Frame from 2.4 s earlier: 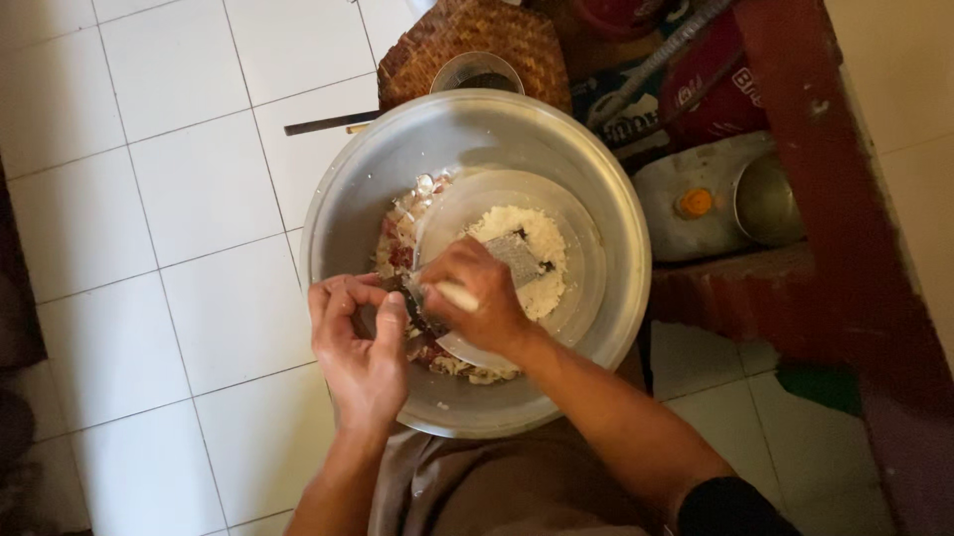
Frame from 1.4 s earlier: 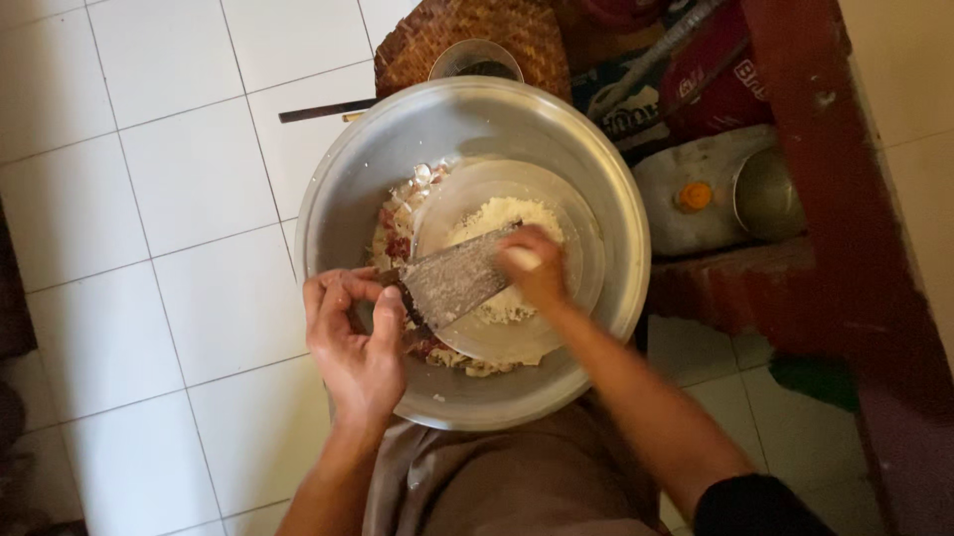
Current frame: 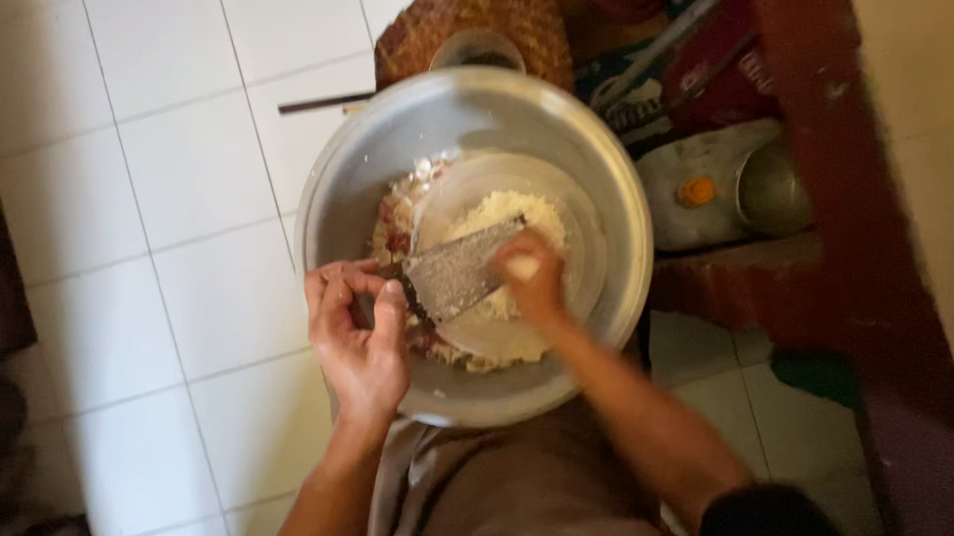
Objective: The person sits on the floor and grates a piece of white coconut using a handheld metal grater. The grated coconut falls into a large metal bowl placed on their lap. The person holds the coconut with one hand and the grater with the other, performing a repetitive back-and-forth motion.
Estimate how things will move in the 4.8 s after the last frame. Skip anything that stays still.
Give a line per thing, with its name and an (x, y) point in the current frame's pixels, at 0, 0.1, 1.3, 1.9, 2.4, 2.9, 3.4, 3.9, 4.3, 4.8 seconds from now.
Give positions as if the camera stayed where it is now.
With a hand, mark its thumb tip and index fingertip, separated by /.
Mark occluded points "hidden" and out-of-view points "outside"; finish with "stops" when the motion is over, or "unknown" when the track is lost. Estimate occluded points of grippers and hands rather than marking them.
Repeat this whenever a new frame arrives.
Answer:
white coconut piece: (519, 266) (483, 305) (491, 320) (518, 267) (543, 235) (517, 238) (465, 260) (460, 280) (455, 291) (473, 279)
left hand: (390, 287)/(385, 295) (393, 287)/(387, 295) (392, 281)/(386, 290) (391, 289)/(383, 299) (392, 283)/(383, 288) (373, 291)/(390, 296) (371, 311)/(391, 297) (374, 296)/(390, 293) stops
right hand: (484, 268)/(494, 270) (469, 289)/(476, 290) (467, 309)/(478, 312) (493, 259)/(495, 254) (504, 230)/(512, 233) (484, 233)/(494, 232) (441, 259)/(452, 255) (438, 278)/(451, 278) (442, 285)/(453, 286) (449, 271)/(461, 273)

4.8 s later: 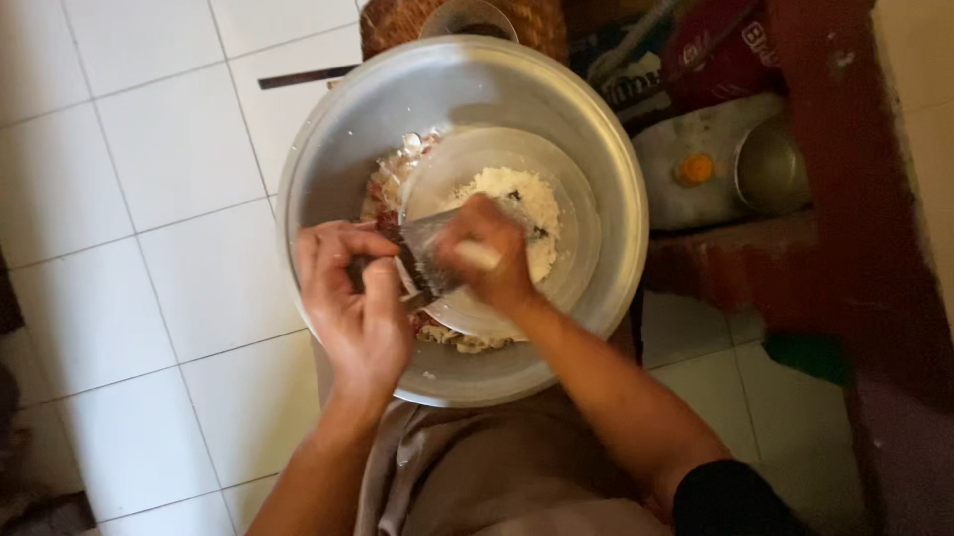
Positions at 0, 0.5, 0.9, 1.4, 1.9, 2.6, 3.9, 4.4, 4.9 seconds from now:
white coconut piece: (475, 255) (517, 230) (498, 241) (531, 214) (517, 204) (489, 222) (513, 248) (547, 223) (529, 219)
right hand: (450, 247)/(463, 249) (487, 220)/(496, 220) (459, 233)/(475, 233) (494, 199)/(506, 204) (480, 206)/(493, 210) (461, 210)/(471, 213) (483, 238)/(492, 244) (511, 204)/(520, 208) (498, 209)/(506, 215)

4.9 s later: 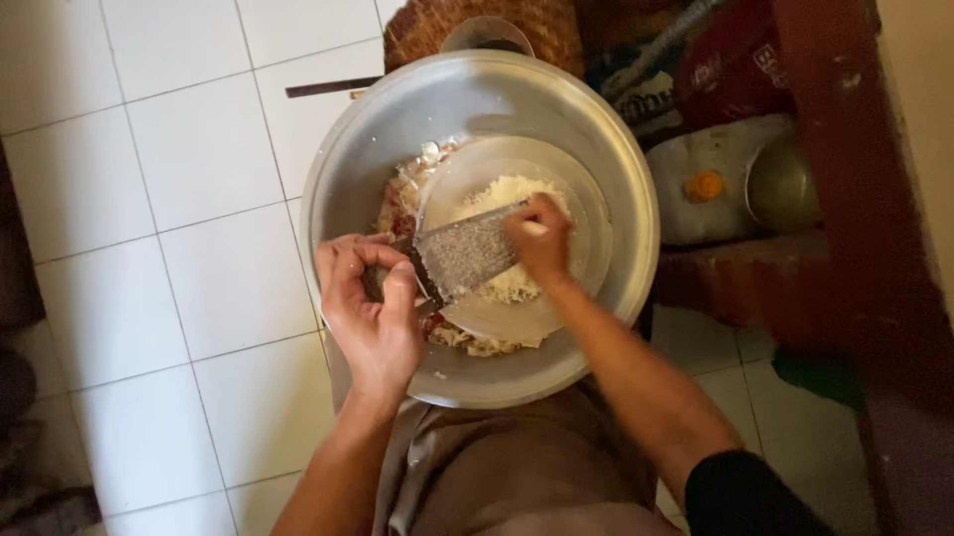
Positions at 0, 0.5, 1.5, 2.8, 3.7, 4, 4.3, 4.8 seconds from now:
white coconut piece: (532, 228) (513, 244) (487, 300) (494, 262) (528, 223) (462, 249) (500, 222) (462, 252)
right hand: (502, 218)/(511, 225) (483, 227)/(494, 232) (474, 262)/(486, 268) (469, 248)/(485, 256) (496, 212)/(507, 214) (454, 238)/(464, 239) (476, 215)/(483, 216) (443, 250)/(456, 249)

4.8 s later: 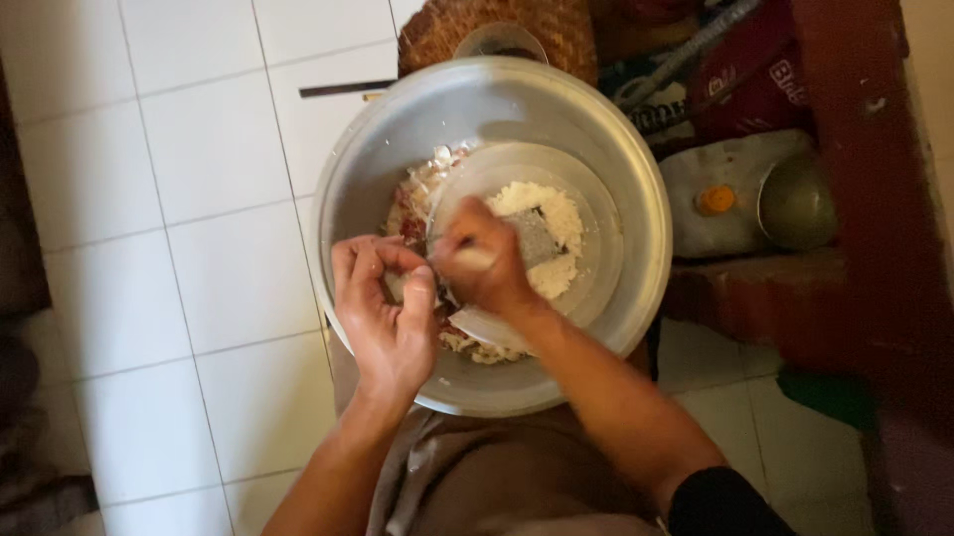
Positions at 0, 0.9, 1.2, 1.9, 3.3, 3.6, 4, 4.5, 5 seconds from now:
white coconut piece: (473, 258) (472, 280) (529, 246) (532, 247) (564, 231) (545, 246) (510, 281) (553, 248) (555, 240)
right hand: (453, 254)/(467, 254) (460, 271)/(473, 280) (501, 229)/(511, 235) (506, 224)/(518, 233) (536, 211)/(546, 223) (512, 232)/(522, 242) (481, 266)/(491, 273) (521, 226)/(527, 238) (530, 221)/(535, 233)

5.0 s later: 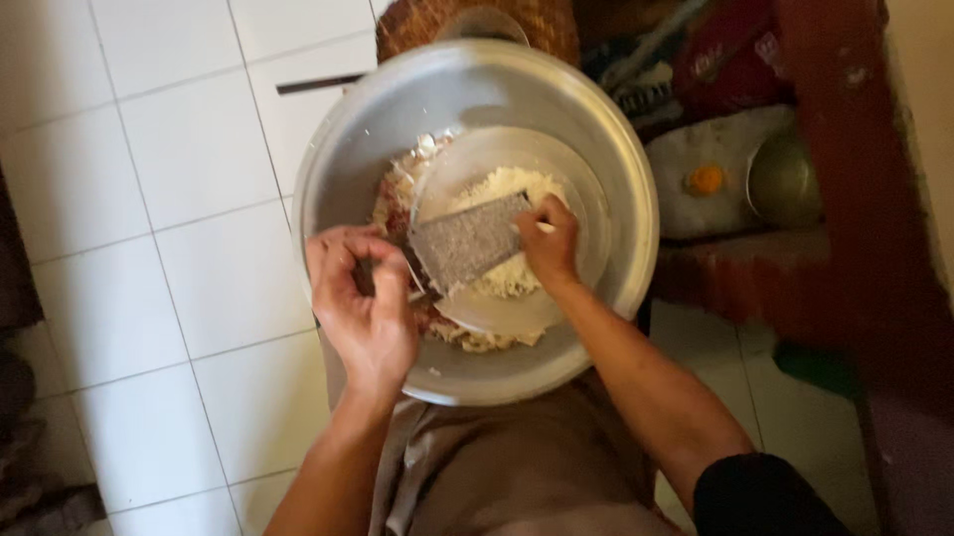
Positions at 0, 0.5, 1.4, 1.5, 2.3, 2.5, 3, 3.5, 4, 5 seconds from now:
white coconut piece: (544, 228) (512, 258) (479, 258) (462, 282) (461, 244) (534, 208) (531, 206) (515, 217) (476, 246) (465, 253)
left hand: (387, 259)/(387, 256) (391, 258)/(392, 260) (397, 269)/(396, 268) (401, 271)/(397, 270) (403, 268)/(397, 267) (396, 269)/(393, 268) (393, 268)/(390, 267) (399, 267)/(396, 266) (410, 268)/(400, 265) (396, 267)/(394, 266)
right hand: (518, 210)/(523, 222) (486, 240)/(493, 247) (455, 245)/(468, 249) (442, 263)/(457, 266) (454, 232)/(459, 238) (514, 192)/(524, 200) (514, 192)/(515, 195) (492, 205)/(503, 208) (463, 232)/(474, 234) (447, 242)/(463, 242)

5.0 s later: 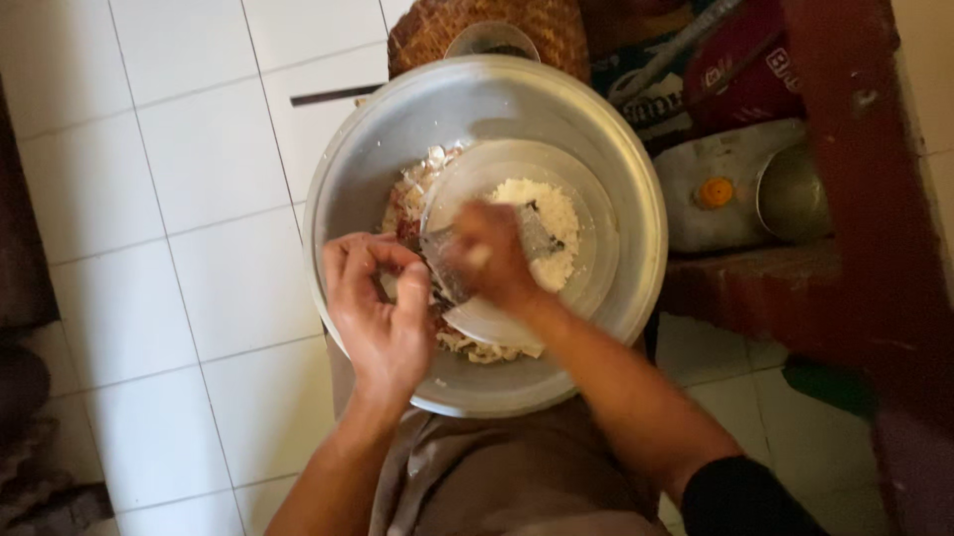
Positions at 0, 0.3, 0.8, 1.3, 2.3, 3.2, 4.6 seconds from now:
white coconut piece: (475, 256) (485, 246) (456, 268) (476, 267) (529, 223) (539, 207) hidden
left hand: (410, 270)/(408, 268) (409, 268)/(404, 269) (415, 268)/(408, 266) (418, 273)/(413, 269) (407, 268)/(404, 272) (402, 271)/(398, 267) (407, 275)/(381, 247)
right hand: (458, 245)/(474, 245) (467, 233)/(483, 235) (450, 254)/(465, 257) (464, 249)/(479, 248) (507, 200)/(520, 205) (515, 191)/(529, 194) (511, 206)/(522, 208)

